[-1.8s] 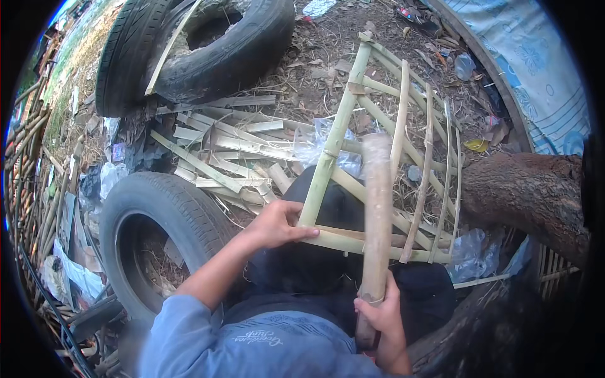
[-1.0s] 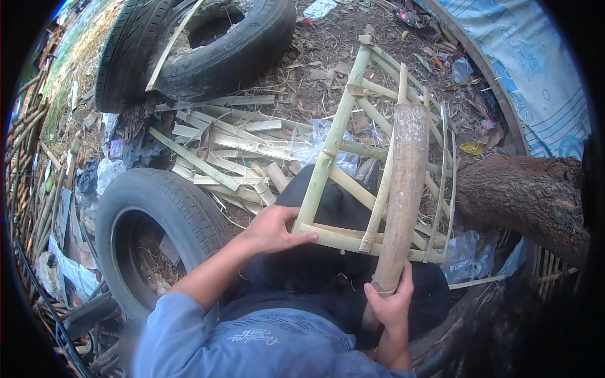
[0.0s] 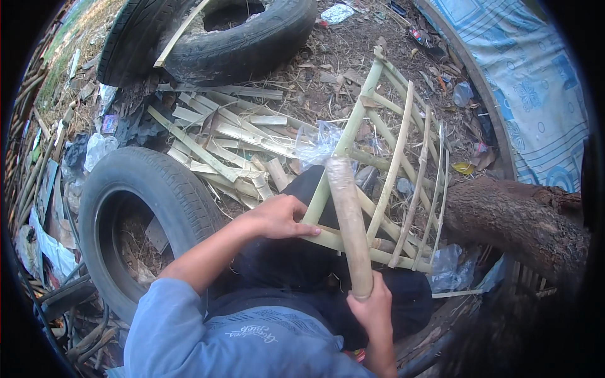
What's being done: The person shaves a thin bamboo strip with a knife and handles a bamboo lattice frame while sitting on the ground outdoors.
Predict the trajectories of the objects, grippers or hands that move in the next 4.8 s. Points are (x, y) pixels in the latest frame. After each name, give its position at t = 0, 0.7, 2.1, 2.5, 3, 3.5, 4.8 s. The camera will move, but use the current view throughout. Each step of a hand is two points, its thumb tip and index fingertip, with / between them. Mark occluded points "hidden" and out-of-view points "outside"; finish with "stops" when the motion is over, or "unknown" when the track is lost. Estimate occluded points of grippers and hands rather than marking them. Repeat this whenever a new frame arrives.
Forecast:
thick bamboo stick: (352, 232) (359, 232) (360, 239) (364, 239) (424, 236) (362, 247) (359, 241)
right hand: (355, 293)/(371, 275) (347, 294)/(368, 270) (348, 296)/(358, 274) (348, 298)/(358, 277) (367, 290)/(394, 273) (345, 300)/(356, 275) (348, 293)/(364, 270)

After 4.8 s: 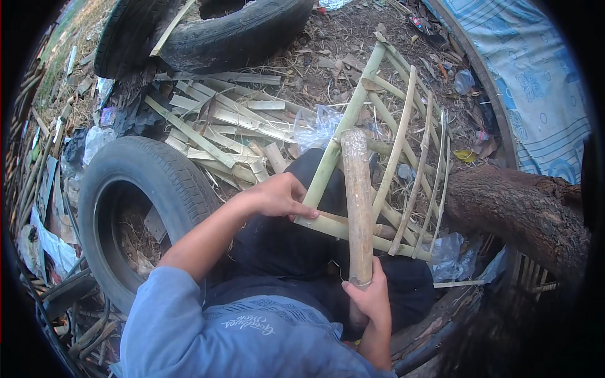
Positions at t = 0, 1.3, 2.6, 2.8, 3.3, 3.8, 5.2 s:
bamboo lattice frame: (388, 156) (433, 118) (394, 122) (394, 122) (403, 82) (394, 85) (389, 92)
thick bamboo stick: (359, 227) (441, 271) (435, 266) (434, 264) (435, 263) (437, 262) (422, 267)
left hand: (315, 217)/(303, 213) (326, 33)/(319, 37) (307, 130)/(307, 142) (318, 121)/(317, 131) (357, 31)/(356, 41) (324, 64)/(301, 41) (368, 201)/(364, 179)
right hand: (348, 280)/(364, 256) (415, 294)/(424, 278) (414, 287)/(420, 272) (414, 286)/(419, 271) (415, 287)/(419, 271) (414, 286)/(419, 272) (412, 279)/(415, 268)

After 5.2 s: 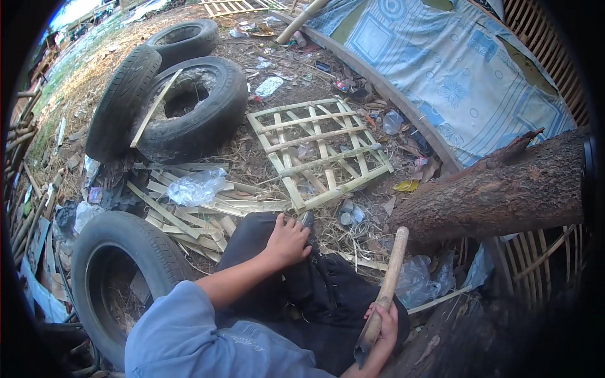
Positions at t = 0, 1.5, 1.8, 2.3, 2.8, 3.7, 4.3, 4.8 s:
thick bamboo stick: (386, 293) (387, 294) (389, 295) (387, 296) (385, 296) (382, 296) (382, 297) (387, 267)
left hand: (309, 248)/(302, 231) (310, 281)/(320, 259) unknown
right hand: (377, 306)/(380, 297) (381, 306)/(383, 297) (382, 306)/(384, 296) (380, 306)/(382, 295) (377, 306)/(381, 295) (375, 305)/(379, 295) (373, 307)/(378, 297) (377, 284)/(385, 267)

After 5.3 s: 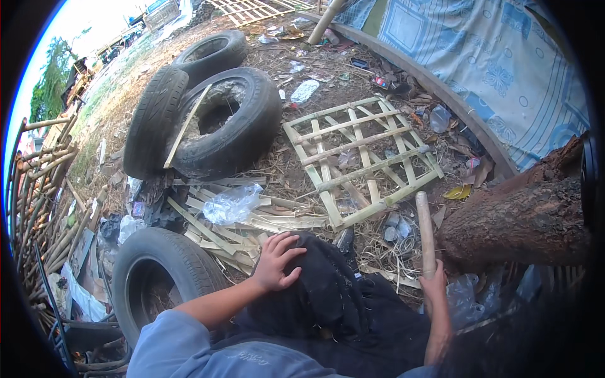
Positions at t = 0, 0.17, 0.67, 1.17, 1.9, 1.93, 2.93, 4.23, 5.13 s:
thin flat bamboo strip: (200, 228) (200, 228) (200, 228) (200, 228) (200, 230) (201, 230) (295, 288) (390, 329) (358, 271)
left hand: (299, 269)/(302, 250) (299, 269)/(302, 250) (298, 270)/(302, 250) (301, 267)/(302, 246) (213, 240)/(214, 236) (212, 239)/(214, 235) (296, 309)/(300, 292) (281, 330)/(296, 295) (298, 324)/(284, 318)
right hand: (422, 278)/(436, 259) (421, 277)/(435, 259) (421, 277)/(435, 263) (428, 281)/(441, 264) (418, 284)/(435, 267) (418, 284)/(435, 267) (330, 343)/(362, 302) (446, 319)/(445, 313) (460, 343)/(468, 336)

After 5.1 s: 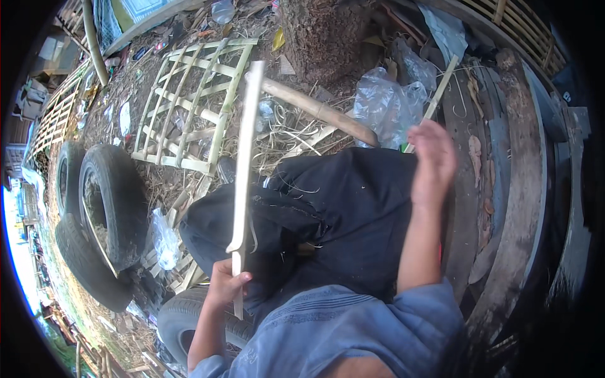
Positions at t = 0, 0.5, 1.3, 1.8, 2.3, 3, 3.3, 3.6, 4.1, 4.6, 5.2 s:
thin flat bamboo strip: (242, 184) (187, 188) (182, 179) (189, 188) (182, 191) (167, 206) (163, 209) (166, 206) (188, 200) (190, 190) (181, 193)
green-handled knife: hidden hidden (401, 143) hidden hidden hidden hidden (480, 136) (271, 175) (217, 212) (228, 186)
left hand: (249, 274)/(245, 277) (205, 245)/(210, 257) (200, 240)/(207, 250) (214, 238)/(219, 247) (218, 237)/(223, 243) (220, 243)/(225, 248) (213, 243)/(221, 251) (211, 243)/(220, 251) (219, 238)/(225, 251) (223, 242)/(228, 252) (219, 233)/(226, 244)
right hand: (417, 135)/(418, 120) (417, 171)/(416, 168) (402, 164)/(409, 155) unknown

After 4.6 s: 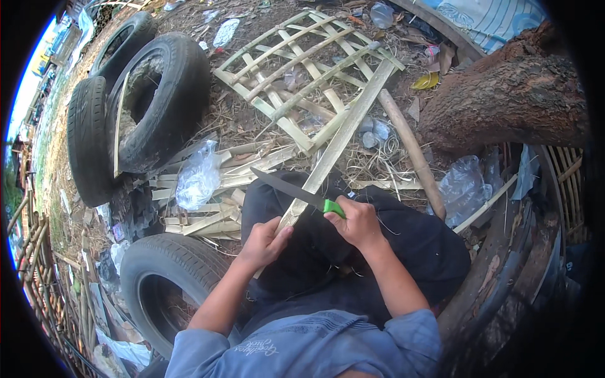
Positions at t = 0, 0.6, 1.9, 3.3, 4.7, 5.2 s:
thin flat bamboo strip: (323, 168) (310, 165) (307, 163) (308, 164) (303, 170) (313, 167)
green-handled knife: (307, 197) (326, 177) (320, 181) (302, 188) (330, 151) (389, 137)
left hand: (290, 226)/(284, 237) (292, 216)/(289, 229) (284, 212)/(281, 226) (288, 214)/(285, 226) (285, 212)/(280, 224) (290, 216)/(285, 229)
right hand: (322, 213)/(341, 211) (352, 180)/(371, 183) (336, 196)/(358, 193) (327, 195)/(336, 182) (343, 157)/(361, 159) (392, 143)/(381, 167)

